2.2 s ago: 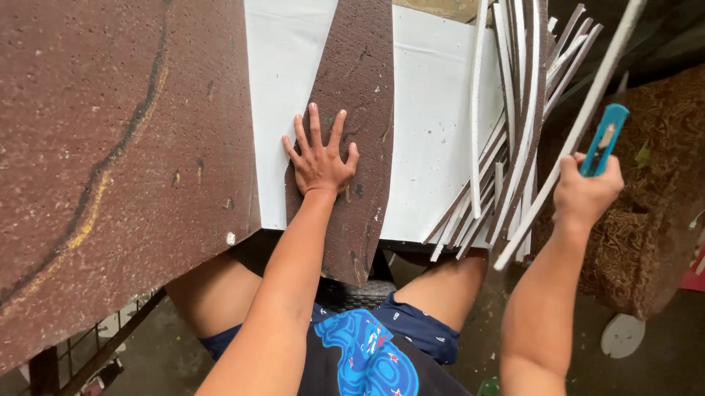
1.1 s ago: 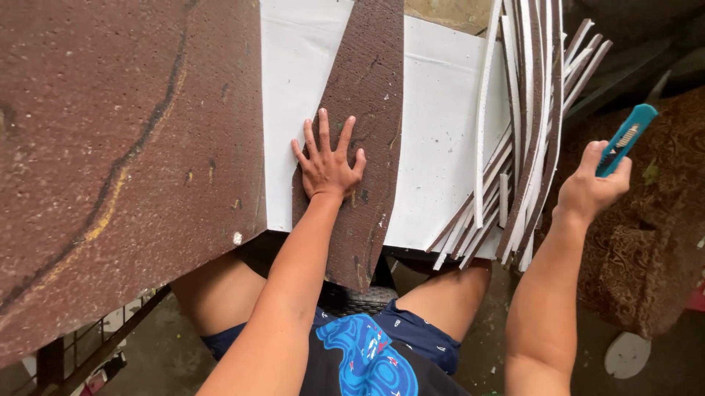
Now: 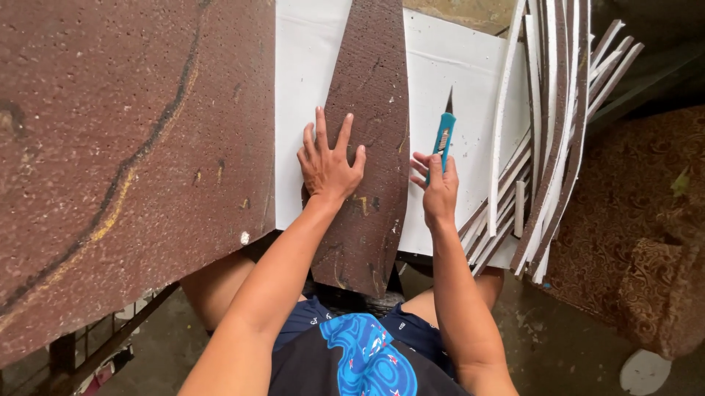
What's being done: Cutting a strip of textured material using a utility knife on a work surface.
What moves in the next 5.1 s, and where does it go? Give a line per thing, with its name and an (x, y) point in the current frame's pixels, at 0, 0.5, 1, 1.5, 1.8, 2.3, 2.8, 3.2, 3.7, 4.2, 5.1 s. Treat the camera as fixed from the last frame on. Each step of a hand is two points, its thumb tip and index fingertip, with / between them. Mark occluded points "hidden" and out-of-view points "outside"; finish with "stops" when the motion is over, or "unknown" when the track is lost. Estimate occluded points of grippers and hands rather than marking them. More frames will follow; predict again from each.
teal utility knife: (443, 143) (442, 141) (414, 83) (399, 46) (398, 47) (398, 48) (397, 46) stops
left hand: (360, 148)/(350, 116) (363, 128)/(350, 94) (369, 123)/(361, 87) stops
right hand: (438, 155)/(425, 158) (436, 160)/(424, 160) (408, 112)/(412, 95) (393, 80)/(409, 51) (393, 80)/(408, 53) (393, 81)/(408, 54) (394, 82)/(407, 48) (394, 86)/(403, 48) (394, 85)/(401, 45) stops

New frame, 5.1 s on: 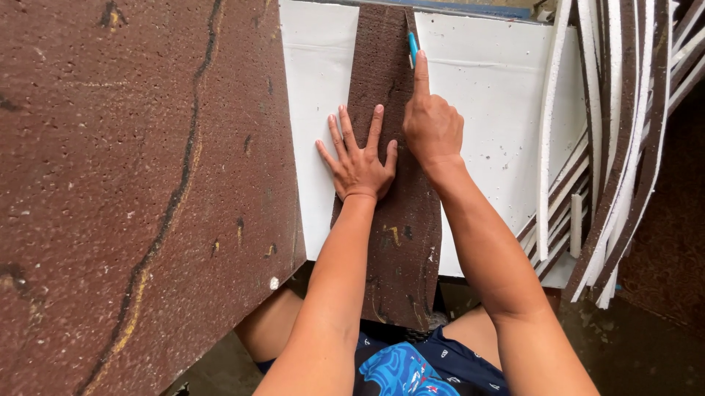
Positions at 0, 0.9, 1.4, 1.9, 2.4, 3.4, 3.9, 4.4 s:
teal utility knife: (414, 54) (417, 65) (418, 71) (420, 78) (420, 85) (424, 96) (425, 105) (426, 112)
right hand: (417, 100)/(423, 54) (420, 112)/(425, 67) (423, 118)/(427, 73) (422, 123)/(428, 79) (424, 128)/(429, 84) (428, 138)/(433, 96) (429, 146)/(434, 106) (431, 153)/(435, 112)

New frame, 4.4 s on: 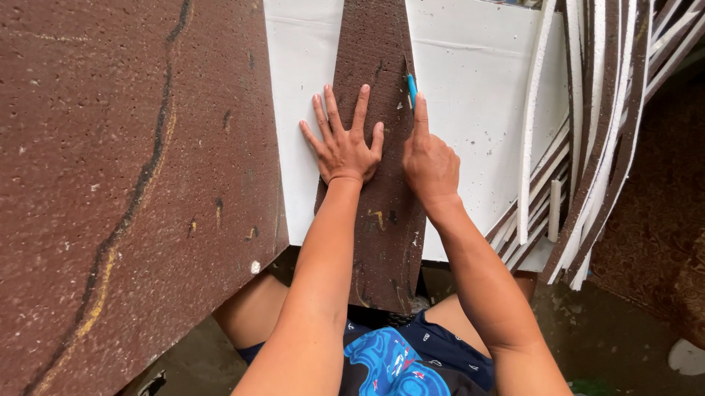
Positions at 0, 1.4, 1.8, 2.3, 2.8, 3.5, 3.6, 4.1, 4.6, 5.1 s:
teal utility knife: (413, 95) (416, 114) (416, 119) (417, 124) (419, 129) (419, 139) (420, 141) (420, 148) (420, 153) (421, 161)
right hand: (417, 137)/(422, 95) (417, 154)/(424, 113) (418, 158)/(424, 118) (419, 163)/(426, 124) (419, 170)/(426, 132) (419, 178)/(427, 143) (419, 181)/(427, 144) (419, 186)/(427, 152) (419, 191)/(429, 158) (419, 199)/(429, 165)

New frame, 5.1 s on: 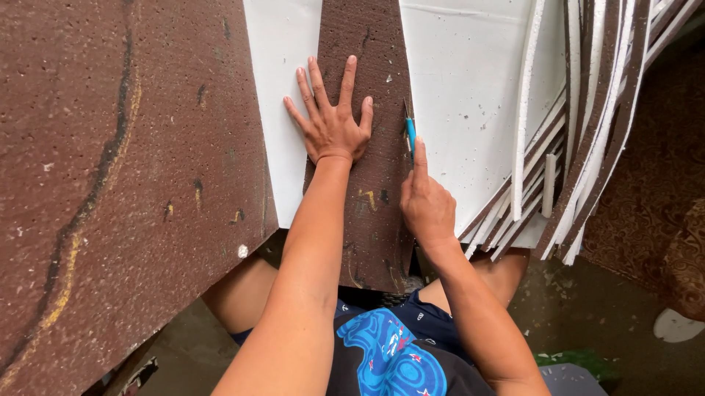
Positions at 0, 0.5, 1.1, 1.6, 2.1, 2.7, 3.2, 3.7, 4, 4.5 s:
teal utility knife: (412, 137) (412, 137) (412, 139) (413, 146) (414, 153) (415, 158) (415, 165) (417, 174) (417, 174) (422, 153)
tapered brown foam panel: (363, 107) (362, 107) (362, 106) (363, 106) (363, 105) (363, 105) (363, 105) (364, 105) (364, 105) (364, 86)
left hand: (368, 98)/(350, 60) (367, 98)/(349, 60) (367, 97)/(349, 60) (368, 97)/(350, 59) (369, 98)/(350, 60) (368, 98)/(350, 60) (368, 97)/(350, 59) (368, 97)/(350, 59) (368, 97)/(349, 60) (359, 63)/(342, 29)
right hand: (411, 177)/(421, 141) (412, 177)/(417, 139) (414, 181)/(419, 142) (415, 189)/(420, 149) (416, 195)/(421, 157) (416, 201)/(420, 161) (417, 207)/(420, 168) (417, 214)/(422, 179) (419, 215)/(422, 179) (419, 192)/(427, 158)

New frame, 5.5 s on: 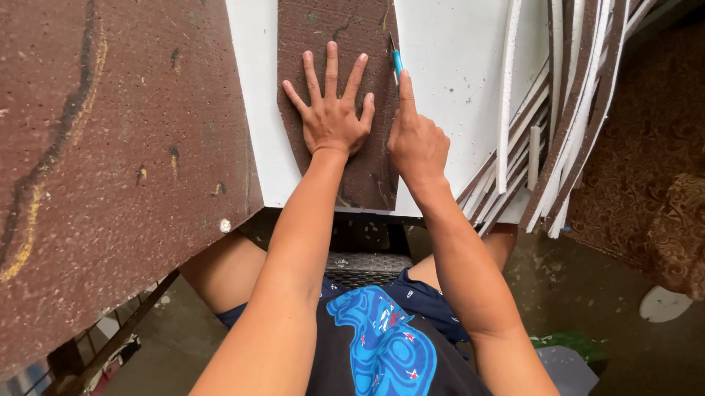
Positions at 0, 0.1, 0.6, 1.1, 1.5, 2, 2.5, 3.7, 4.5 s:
teal utility knife: (398, 69) (397, 69) (398, 75) (397, 84) (397, 92) (398, 99) (399, 107) (402, 131) (401, 146)
right hand: (401, 115)/(405, 73) (402, 115)/(405, 72) (402, 121)/(405, 80) (400, 130)/(404, 89) (399, 138)/(403, 98) (398, 142)/(404, 104) (402, 151)/(405, 113) (402, 173)/(408, 137) (402, 186)/(408, 150)

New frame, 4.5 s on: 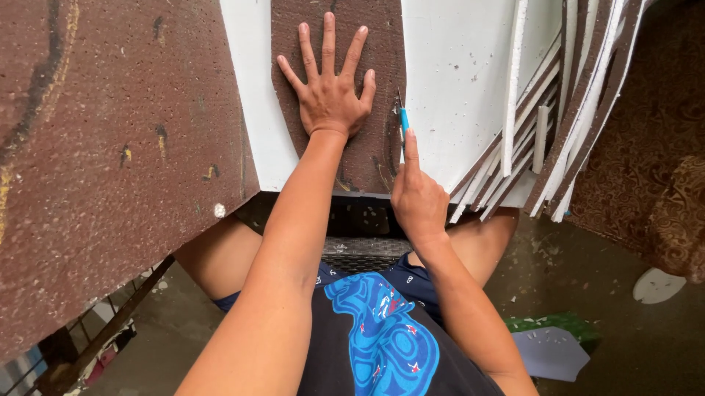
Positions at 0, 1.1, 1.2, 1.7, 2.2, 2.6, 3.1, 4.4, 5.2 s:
teal utility knife: (404, 128) (401, 150) (401, 151) (398, 158) (399, 167) (398, 175) (398, 178) (409, 124) (406, 142)
tapered brown foam panel: (337, 24) (337, 27) (337, 27) (337, 29) (337, 30) (337, 28) (337, 20) (339, 9) (338, 12)
left hand: (372, 69)/(363, 27) (371, 71)/(363, 27) (371, 71)/(363, 27) (371, 70)/(363, 26) (371, 70)/(363, 26) (370, 69)/(362, 24) (337, 102)/(300, 65) (385, 84)/(386, 47) (384, 85)/(387, 47)
right hand: (404, 170)/(411, 132) (401, 191)/(409, 154) (400, 192)/(408, 156) (397, 199)/(407, 162) (397, 210)/(406, 172) (395, 217)/(406, 179) (395, 221)/(406, 181) (406, 164)/(416, 125) (405, 182)/(414, 144)

